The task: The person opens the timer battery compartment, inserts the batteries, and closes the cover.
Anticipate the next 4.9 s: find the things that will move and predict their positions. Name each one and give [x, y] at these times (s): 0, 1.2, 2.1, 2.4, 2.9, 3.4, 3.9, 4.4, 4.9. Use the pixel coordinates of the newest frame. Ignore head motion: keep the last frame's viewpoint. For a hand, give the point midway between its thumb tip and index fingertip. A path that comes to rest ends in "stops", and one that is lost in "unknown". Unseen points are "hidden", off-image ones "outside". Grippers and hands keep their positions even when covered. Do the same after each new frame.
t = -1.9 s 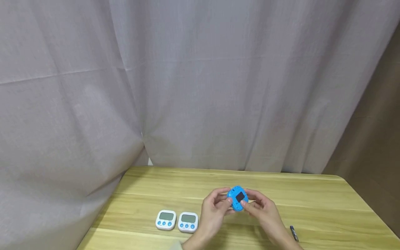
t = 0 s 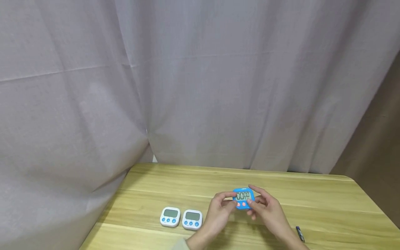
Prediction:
blue digital timer: [243, 199] [244, 207] [244, 210] stops
white digital timer: [193, 219] [193, 219] [193, 219] [193, 219] [193, 219] [200, 218] [201, 218] [206, 214] [215, 210]
left hand: [243, 197] [248, 208] [242, 209] [233, 216] [217, 215] [209, 223] [208, 224] [215, 215] [224, 210]
right hand: [253, 193] [252, 209] [247, 205] [247, 206] [256, 206] [256, 205] [255, 203] [253, 204] [251, 206]

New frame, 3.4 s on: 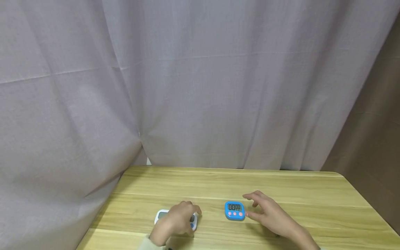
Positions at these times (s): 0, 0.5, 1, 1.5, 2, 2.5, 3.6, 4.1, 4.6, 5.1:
white digital timer: [193, 221] [193, 221] [198, 217] [206, 212] [211, 211] [217, 206] [227, 204] [229, 203] [230, 203] [235, 202]
left hand: [204, 223] [203, 225] [210, 216] [219, 210] [224, 204] [226, 201] [232, 204] [232, 202] [231, 198] [234, 197]
right hand: [249, 204] [249, 203] [246, 204] [244, 206] [240, 209] [238, 209] [236, 205] [239, 203] [241, 202] [242, 199]

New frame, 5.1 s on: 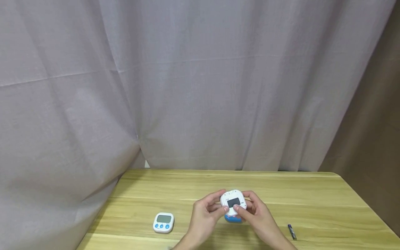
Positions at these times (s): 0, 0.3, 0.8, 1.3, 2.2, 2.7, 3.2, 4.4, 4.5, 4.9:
white digital timer: [233, 203] [233, 205] [233, 206] [231, 203] [223, 196] stops
white battery cover: [234, 211] [234, 213] [234, 214] [233, 215] [241, 218] [245, 229] [248, 240] [251, 242] stops
left hand: [233, 199] [233, 200] [233, 200] [231, 197] [224, 193] stops
right hand: [241, 201] [240, 202] [239, 203] [240, 203] [247, 213] [252, 227] [253, 235] [263, 226] [265, 225] [273, 224]

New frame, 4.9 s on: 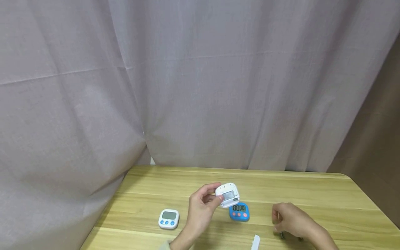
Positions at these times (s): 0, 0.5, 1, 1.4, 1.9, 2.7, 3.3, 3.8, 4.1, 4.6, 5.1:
white digital timer: [227, 195] [227, 195] [228, 196] [227, 195] [228, 196] [230, 197] [231, 197] [231, 198] [233, 200] [234, 201] [235, 203]
dark AAA battery: [281, 235] [281, 235] [277, 226] [276, 225] [269, 217] [256, 207] [252, 201] [248, 202] [244, 205] [242, 210] [240, 213]
left hand: [229, 190] [229, 190] [229, 190] [229, 191] [229, 191] [230, 192] [231, 192] [232, 193] [233, 195] [235, 196] [236, 199]
right hand: [279, 224] [281, 225] [281, 227] [282, 227] [275, 220] [262, 203] [261, 197] [257, 200] [253, 204] [247, 212] [242, 215]

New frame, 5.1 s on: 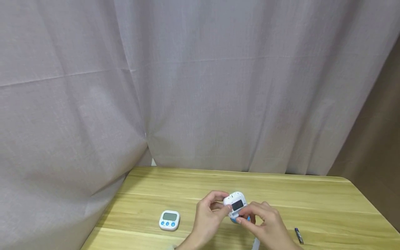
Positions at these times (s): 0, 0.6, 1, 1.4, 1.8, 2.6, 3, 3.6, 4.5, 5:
right hand: [243, 217] [244, 214] [243, 203] [242, 204] [242, 203] [243, 204] [243, 204] [252, 212] [261, 240] [261, 242]

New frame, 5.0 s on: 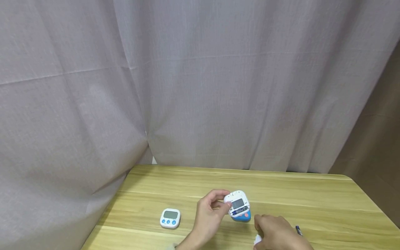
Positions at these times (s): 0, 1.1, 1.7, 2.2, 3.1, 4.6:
white battery cover: [258, 240] [255, 235] [255, 234] [257, 234] [253, 237] [244, 211]
right hand: [262, 240] [258, 236] [260, 236] [262, 237] [256, 234] [253, 211]

